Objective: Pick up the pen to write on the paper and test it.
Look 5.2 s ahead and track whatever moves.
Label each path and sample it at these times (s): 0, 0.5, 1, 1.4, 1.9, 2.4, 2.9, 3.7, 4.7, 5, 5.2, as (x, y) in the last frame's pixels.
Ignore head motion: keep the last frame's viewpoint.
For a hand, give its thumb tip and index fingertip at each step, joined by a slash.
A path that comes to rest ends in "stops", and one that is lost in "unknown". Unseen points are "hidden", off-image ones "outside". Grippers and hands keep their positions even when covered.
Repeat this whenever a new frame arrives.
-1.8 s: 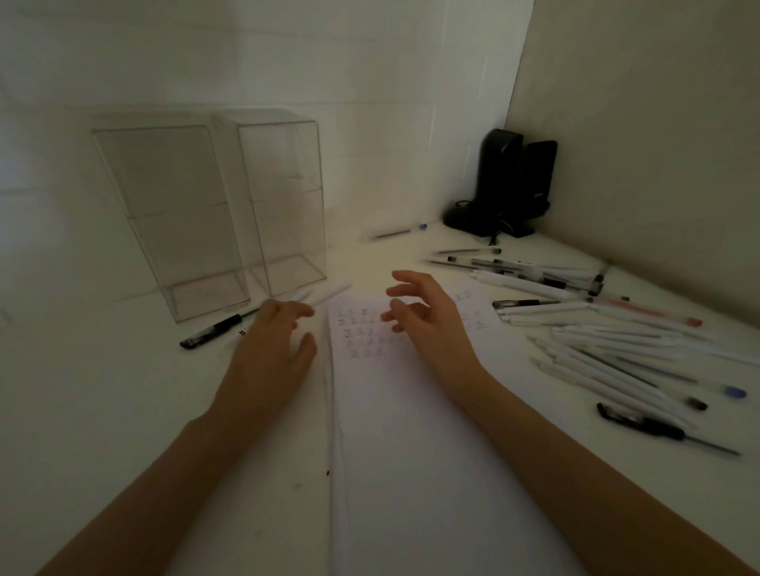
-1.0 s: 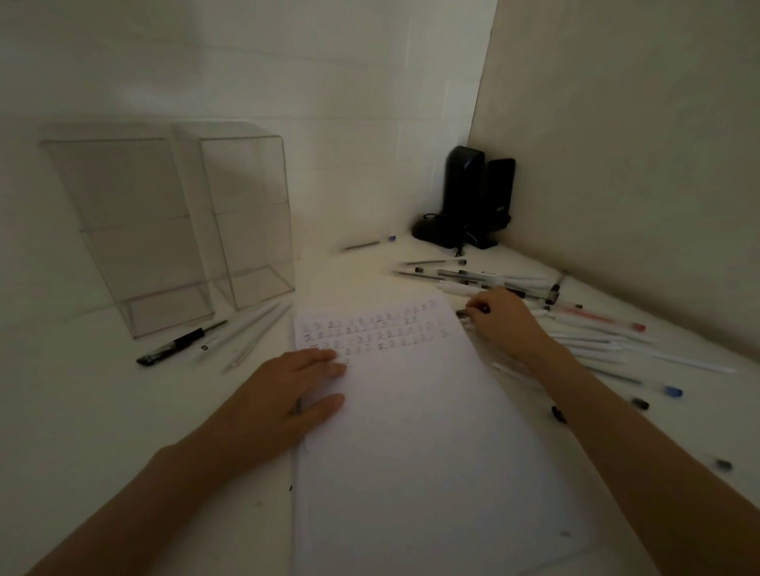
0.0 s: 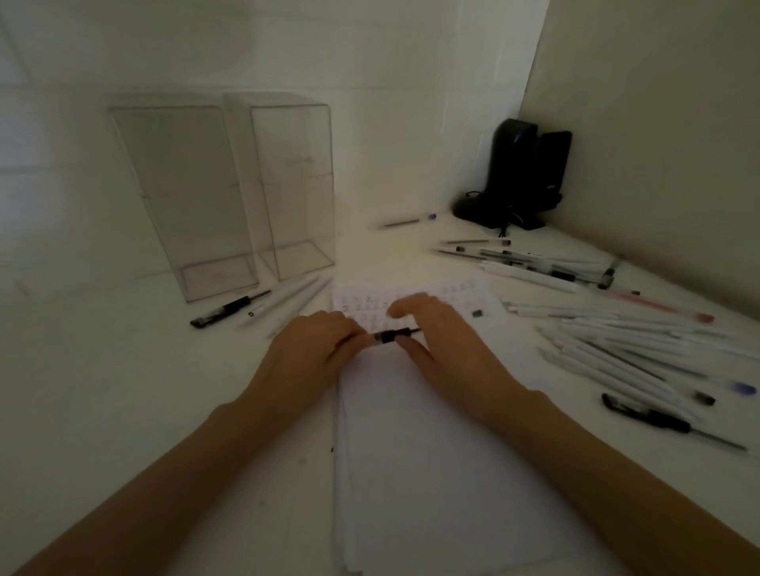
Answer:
clear gel pen with black grip: (420, 330) (421, 316) (422, 320) (466, 284) (438, 290) (434, 292) (435, 293) (425, 287) (388, 291) (270, 255) (285, 300)
black pen cap: (375, 338) (363, 335) (367, 339) hidden hidden hidden hidden (341, 320) (343, 306) (318, 317) (301, 324)
left hand: (372, 335)/(366, 339) (384, 336)/(382, 309) (406, 341)/(382, 324) (399, 365)/(365, 320) (394, 367)/(370, 320) (396, 362)/(371, 320) (397, 359)/(369, 318) (359, 323)/(338, 307) (353, 299)/(352, 296) (253, 286)/(251, 282) (269, 311)/(262, 297)
right hand: (397, 329)/(388, 312) (412, 308)/(406, 313) (411, 311)/(404, 320) (425, 287)/(432, 296) (409, 301)/(419, 313) (406, 302)/(419, 315) (404, 304)/(417, 315) (420, 270)/(397, 288) (374, 289)/(369, 294) (436, 261)/(435, 256) (487, 281)/(477, 269)

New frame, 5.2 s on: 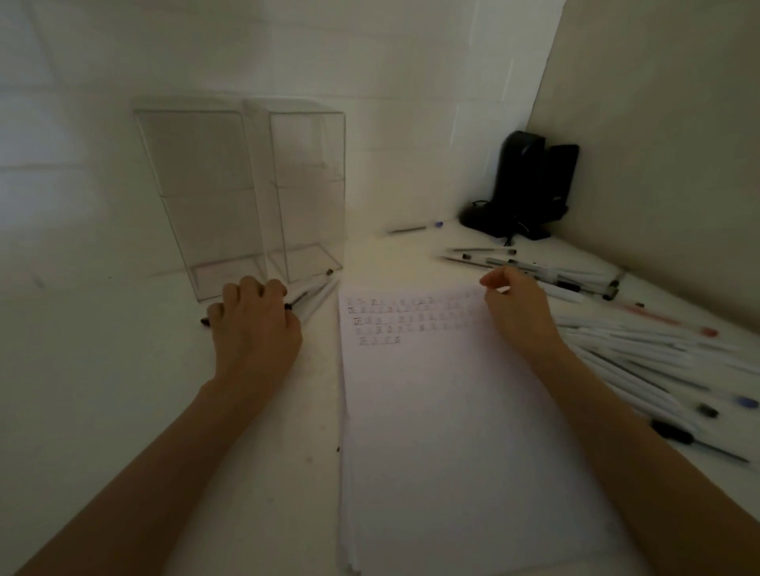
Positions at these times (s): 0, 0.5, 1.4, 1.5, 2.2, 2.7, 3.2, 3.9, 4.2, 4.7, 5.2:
black pen cap: (311, 325) (266, 344) stops
white click pen with red mark: hidden (583, 323) (452, 295) (445, 286) (458, 302) (462, 301) (461, 301) (412, 334) (399, 336) (337, 322) (283, 310)
left hand: (278, 311)/(271, 298) (359, 326)/(362, 320) (398, 364)/(380, 322) (398, 365)/(380, 324) (404, 397)/(421, 353) (406, 397)/(422, 352) (406, 396)/(422, 353) (413, 396)/(422, 328) (407, 388)/(415, 364) (281, 316)/(287, 314) (406, 366)/(393, 346)
right hand: (493, 288)/(483, 277) (525, 303)/(522, 298) (446, 250)/(427, 262) (429, 245)/(414, 290) (417, 311)/(429, 318) (420, 310)/(435, 317) (420, 311)/(437, 318) (410, 296)/(408, 282) (394, 305)/(394, 287) (424, 282)/(426, 256) (533, 347)/(540, 340)

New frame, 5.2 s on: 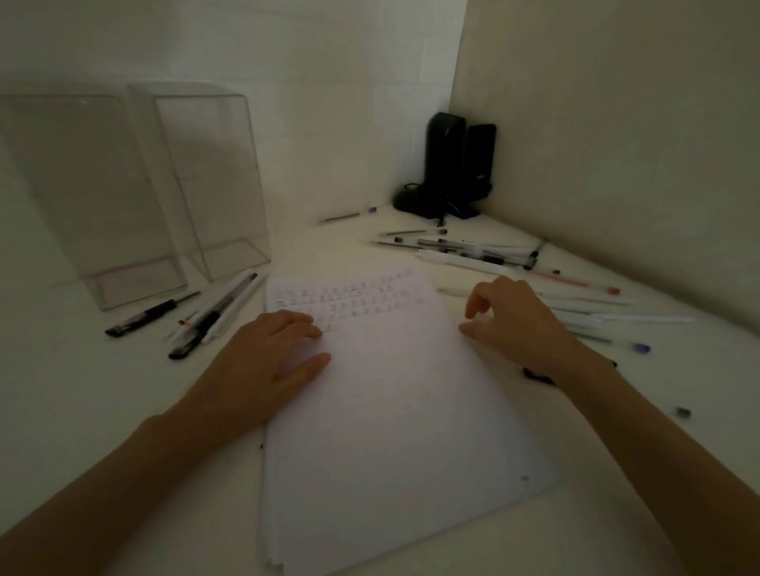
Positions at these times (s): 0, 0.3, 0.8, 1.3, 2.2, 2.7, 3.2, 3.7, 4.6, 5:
white click pen with red mark: hidden hidden (382, 278) (384, 291) (401, 274) (394, 276) (393, 276) (392, 274) (332, 330) (258, 283)
left hand: (328, 353)/(322, 335) (324, 354)/(320, 337) (322, 350)/(321, 335) (320, 347)/(321, 338) (327, 373)/(347, 330) (325, 371)/(347, 331) (325, 372)/(346, 331) (325, 371)/(346, 332) (338, 378)/(353, 342) (235, 310)/(252, 303)
right hand: (458, 320)/(464, 312) (466, 304)/(467, 303) (355, 276)/(371, 280) (346, 290)/(364, 279) (357, 291)/(374, 297) (357, 294)/(373, 298) (357, 293)/(372, 298) (359, 295)/(374, 300) (328, 294)/(324, 283) (351, 264)/(357, 222)

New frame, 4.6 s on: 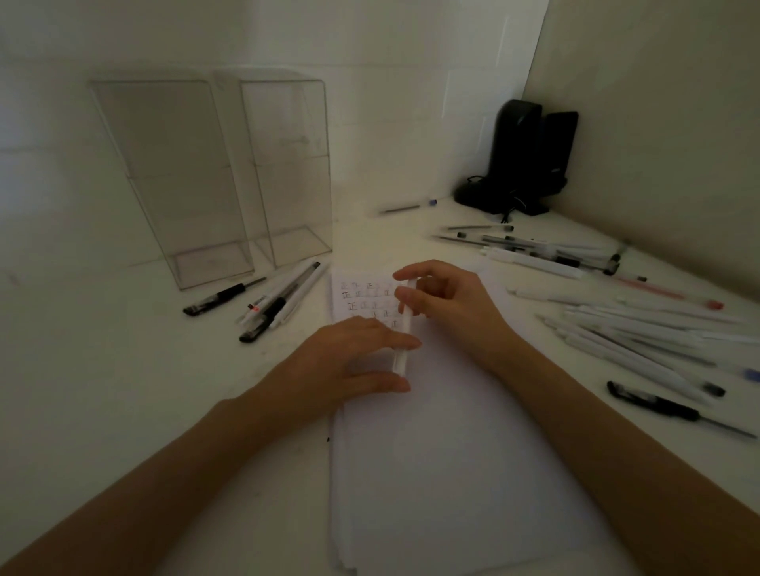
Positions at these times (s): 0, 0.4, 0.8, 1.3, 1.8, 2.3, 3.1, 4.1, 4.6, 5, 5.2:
white click pen with red mark: (404, 328) (327, 273) (309, 269) (290, 288) stops
white click pen: hidden hidden hidden hidden (513, 286) (489, 282) (471, 271) (467, 274) (472, 273) (435, 270) (429, 281)
left hand: (409, 379)/(422, 341) (303, 299)/(319, 293) (317, 305)/(322, 288) (376, 341)/(376, 334) (375, 343)/(379, 333) (386, 349)/(386, 330) (406, 380)/(414, 331) (407, 381)/(415, 332) (406, 381)/(414, 333) (381, 349)/(385, 336) (369, 334)/(377, 333)
right hand: (396, 289)/(393, 277) (423, 259)/(431, 215) (425, 277)/(410, 270) (560, 316)/(559, 311) (450, 279)/(477, 291) (438, 276)/(462, 241) (438, 280)/(452, 295) (435, 283)/(444, 293) (442, 277)/(458, 295) (452, 280)/(443, 243) (444, 261)/(450, 242)

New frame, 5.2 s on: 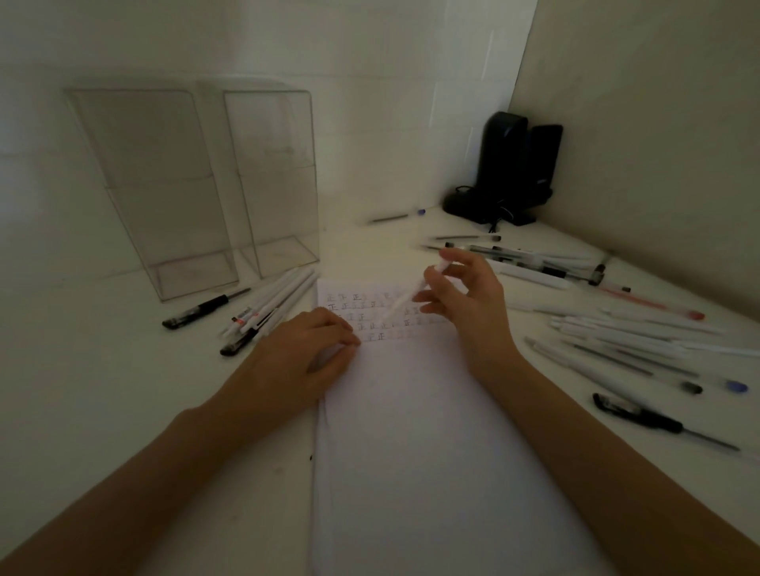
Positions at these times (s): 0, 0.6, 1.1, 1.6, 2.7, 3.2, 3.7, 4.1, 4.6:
white click pen: (413, 295) (380, 331) (323, 293) (320, 324) stops
white click pen with black mark: (544, 310) (544, 310) (544, 310) hidden (462, 287) (480, 292) stops
left hand: (354, 348)/(363, 345) (382, 376)/(395, 341) (320, 307)/(328, 286) (298, 320)/(306, 304) (411, 412)/(426, 361) (413, 410)/(419, 370) (419, 419)/(429, 365) stops
right hand: (431, 272)/(437, 254) (377, 300)/(380, 275) (418, 284)/(412, 261) (509, 293)/(513, 293) (445, 253)/(427, 286) (444, 293)/(460, 303) (438, 296)/(451, 303) (439, 295)/(451, 302) (442, 293)/(462, 303)

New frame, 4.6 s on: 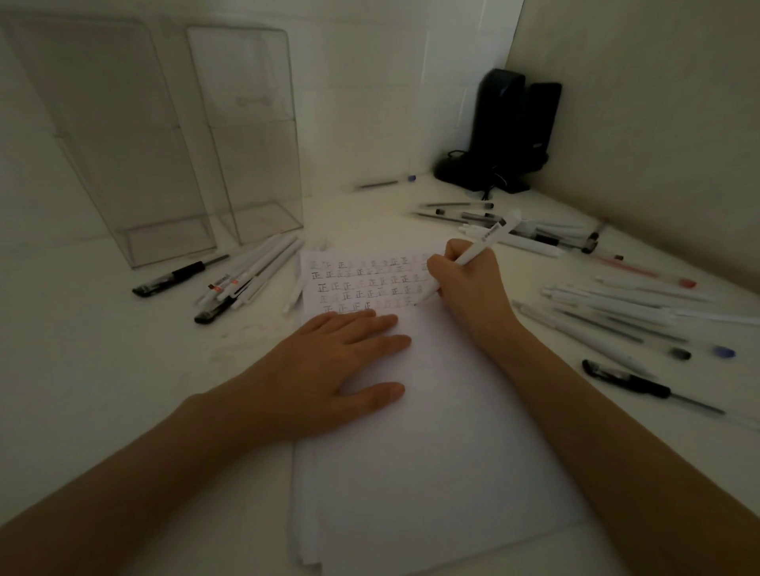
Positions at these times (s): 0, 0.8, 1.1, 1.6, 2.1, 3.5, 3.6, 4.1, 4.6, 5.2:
white click pen with black mark: (469, 255) (388, 291) (376, 292) (258, 258) (253, 263) stops
white click pen with blue mark: (582, 338) (582, 338) (582, 338) (582, 338) hidden (482, 248) (481, 231) (496, 260) (477, 253) (476, 252)
left hand: (404, 385)/(415, 333) (393, 348)/(375, 308) (378, 340)/(392, 307) (251, 267)/(251, 260) (380, 345)/(374, 324) (442, 367)/(456, 315) (435, 370)/(452, 324) (431, 370)/(436, 334) stops
right hand: (432, 260)/(453, 269) (391, 265)/(385, 238) (376, 274)/(365, 238) (398, 263)/(377, 252) (532, 288)/(536, 285) (492, 195)/(458, 251) (506, 179)/(459, 229) (420, 258)/(439, 267) (422, 274)/(437, 281) (423, 278)/(439, 281)

